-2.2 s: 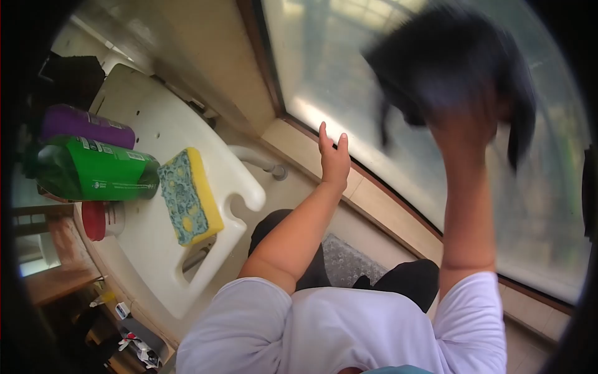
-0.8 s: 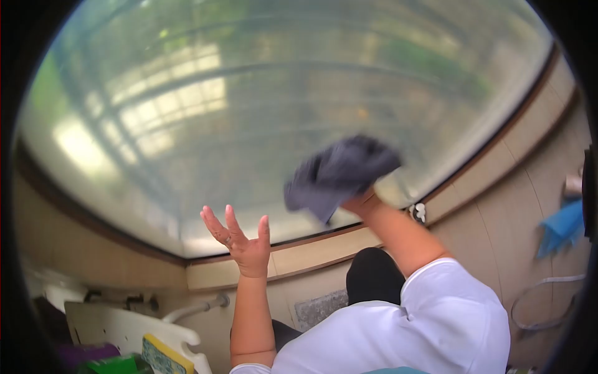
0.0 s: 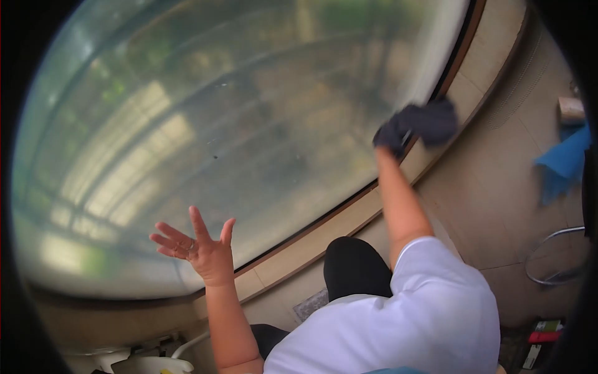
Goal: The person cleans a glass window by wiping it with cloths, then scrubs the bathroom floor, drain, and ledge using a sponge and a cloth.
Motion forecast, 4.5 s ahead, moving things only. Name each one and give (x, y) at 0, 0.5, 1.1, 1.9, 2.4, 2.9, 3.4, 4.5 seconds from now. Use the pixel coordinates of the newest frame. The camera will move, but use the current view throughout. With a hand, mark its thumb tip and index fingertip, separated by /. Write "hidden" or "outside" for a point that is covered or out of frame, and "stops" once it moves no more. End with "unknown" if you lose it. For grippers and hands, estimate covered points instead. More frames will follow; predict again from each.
dark gray cloth: (418, 126) (407, 49) (360, 185) (415, 129) (325, 208) hidden hidden outside
right hand: (387, 128)/(396, 123) (392, 64)/(397, 62) (373, 158)/(381, 157) (384, 112)/(395, 107) (306, 201)/(312, 195) unknown

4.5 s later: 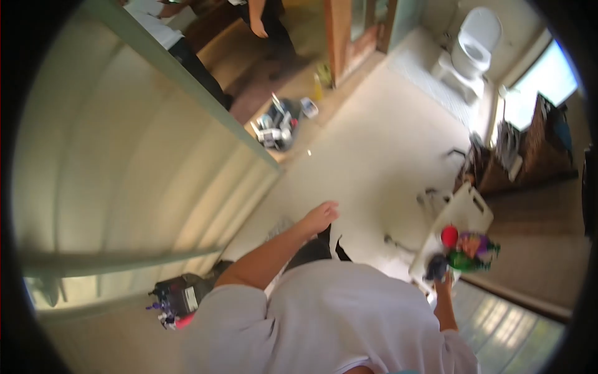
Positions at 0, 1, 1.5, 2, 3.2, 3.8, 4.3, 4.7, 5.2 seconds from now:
green microfiber cloth: (325, 75) (325, 75) (325, 75) (325, 75) (323, 66) (262, 19) (252, 80) (242, 219) outside
left hand: (339, 214)/(337, 206) (266, 103)/(261, 104) (252, 76)/(248, 79) (269, 72)/(264, 78) (315, 100)/(312, 102) (258, 26)/(250, 23) (254, 87)/(242, 97) (259, 251)/(257, 258) outside
right hand: (433, 278)/(443, 270) (389, 75)/(389, 71) (357, 56)/(358, 54) (329, 39)/(327, 38) (319, 70)/(322, 67) outside (232, 58)/(224, 62) (173, 189)/(170, 196) (236, 364)/outside

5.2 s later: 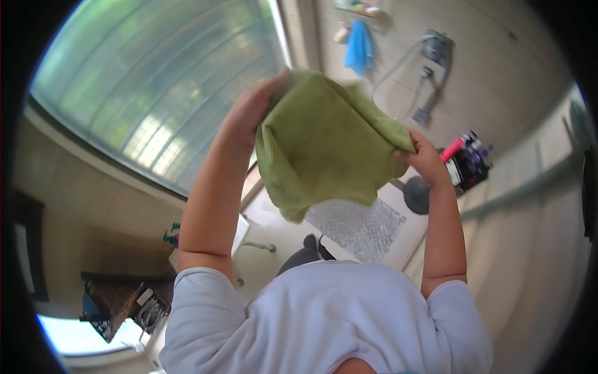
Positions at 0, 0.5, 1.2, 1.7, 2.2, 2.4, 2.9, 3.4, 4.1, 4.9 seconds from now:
green microfiber cloth: (327, 145) (270, 62) outside outside hidden hidden (95, 70) (76, 69) (93, 36) hidden
left hand: (282, 72)/(300, 86) (309, 71)/(311, 73) (173, 24)/(173, 14) (79, 75)/(71, 71) (67, 87)/(60, 87) (64, 89)/(57, 91) (75, 85)/(71, 82) (73, 96)/(70, 92) (85, 78)/(81, 73) (87, 73)/(81, 71)
right hand: (397, 153)/(400, 129) (282, 83)/(274, 83) outside unknown

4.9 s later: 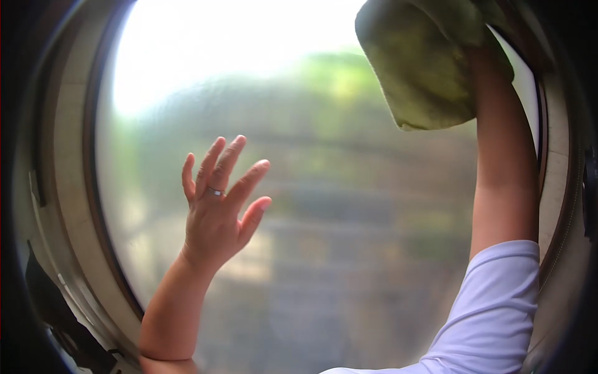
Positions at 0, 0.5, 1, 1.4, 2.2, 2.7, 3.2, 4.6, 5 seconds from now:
green microfiber cloth: (430, 61) (491, 127) (421, 339) (496, 127) (411, 117) (347, 289) (353, 68) (304, 216) (311, 107)
left hand: (263, 196)/(257, 167) (249, 233)/(243, 211) (271, 224)/(264, 195) (310, 221)/(318, 189) (316, 227)/(320, 183) (309, 275)/(333, 255) (296, 268)/(312, 248) (266, 230)/(250, 202) (284, 67)/(264, 43)
right hand: (438, 4)/outside (505, 106)/(516, 94) (432, 318)/(448, 309) (475, 80)/(483, 67) (415, 55)/(413, 52) (340, 286)/(330, 272) (337, 21)/outside (284, 192)/(290, 155) (313, 48)/(325, 31)

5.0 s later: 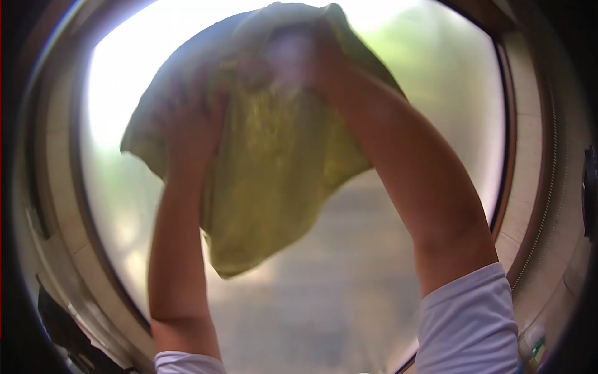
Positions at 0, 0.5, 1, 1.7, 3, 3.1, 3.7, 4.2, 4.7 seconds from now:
green microfiber cloth: (266, 131) (478, 184) (447, 337) (414, 287) (330, 351) (323, 355) (257, 358) (224, 257) (198, 286)
left hand: (228, 94)/(204, 71) (525, 147)/(518, 127) (466, 328)/(467, 323) (435, 225)/(444, 187) unknown
right hand: (254, 65)/(269, 40) (510, 123)/(510, 113) (456, 329)/(458, 321) (467, 215)/(493, 177) unknown

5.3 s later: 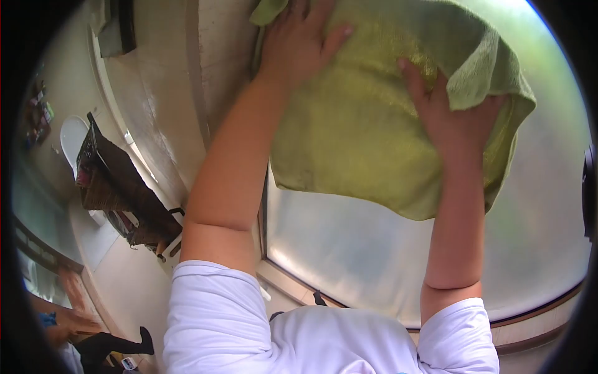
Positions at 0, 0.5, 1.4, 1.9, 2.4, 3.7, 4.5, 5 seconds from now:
green microfiber cloth: (388, 108) (343, 179) (312, 227) (322, 238) (330, 244) (426, 256) (381, 286) (434, 277)
left hand: (345, 25)/outside (313, 153)/(299, 125) (301, 208)/(282, 188) (305, 217)/(290, 206) (314, 226)/(301, 217) (458, 219)/(463, 200) (375, 284)/(376, 277) (424, 269)/(429, 255)
right hand: (406, 65)/(446, 42) (351, 183)/(381, 159) (308, 239)/(313, 222) (317, 243)/(319, 230) (319, 249)/(318, 237) (471, 242)/(487, 234) (386, 288)/(393, 285) (437, 279)/(449, 271)

